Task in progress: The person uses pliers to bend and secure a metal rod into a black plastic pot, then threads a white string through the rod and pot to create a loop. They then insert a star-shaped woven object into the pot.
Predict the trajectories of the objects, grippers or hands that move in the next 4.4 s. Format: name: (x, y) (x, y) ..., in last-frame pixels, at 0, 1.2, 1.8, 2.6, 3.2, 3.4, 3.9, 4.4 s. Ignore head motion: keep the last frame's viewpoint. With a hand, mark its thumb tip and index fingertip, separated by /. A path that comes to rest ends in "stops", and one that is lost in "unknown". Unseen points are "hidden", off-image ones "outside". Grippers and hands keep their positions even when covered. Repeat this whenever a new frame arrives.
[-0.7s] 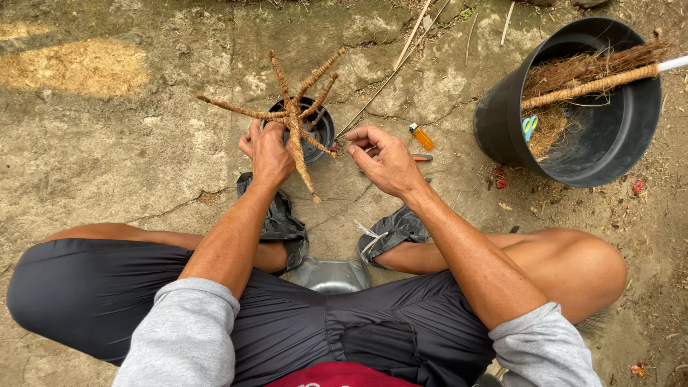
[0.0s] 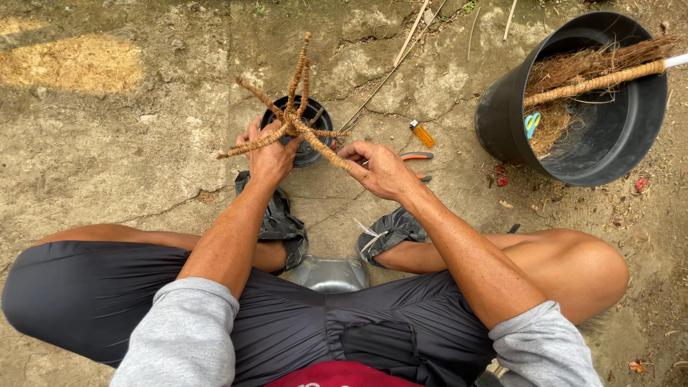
small black pot with star-shaped woven branches: (296, 128) (298, 127) (298, 127) (297, 127) (300, 129) (301, 125) (326, 101) (401, 106)
left hand: (311, 131)/(303, 115) (316, 127)/(305, 121) (317, 126)/(305, 126) (317, 128)/(306, 126) (320, 128)/(308, 124) (323, 128)/(308, 123) (361, 120)/(348, 119) (445, 145)/(432, 135)
right hand: (334, 161)/(330, 150) (336, 180)/(336, 168) (335, 181)/(336, 167) (336, 182)/(336, 167) (346, 186)/(345, 172) (351, 188)/(350, 174) (366, 151)/(390, 118) (445, 157)/(453, 136)

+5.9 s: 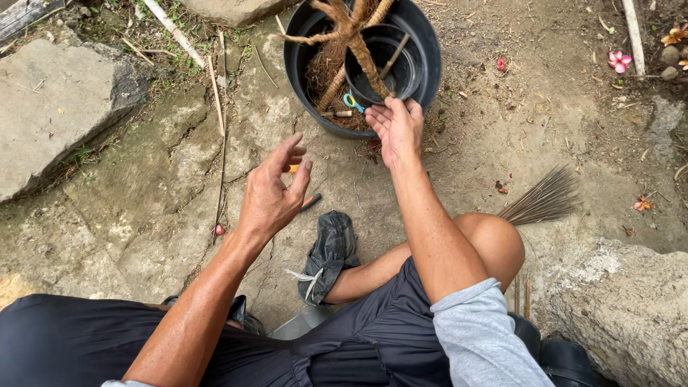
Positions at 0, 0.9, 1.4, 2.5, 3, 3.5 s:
orange lighter: (292, 168) (292, 168) (292, 168) (292, 168) (276, 161) (209, 145)
right hand: (388, 87)/(391, 81) (394, 101)/(389, 94) (416, 104)/(411, 92) (168, 122)/(183, 118) (257, 162)/(242, 148) (167, 156)/(156, 138)

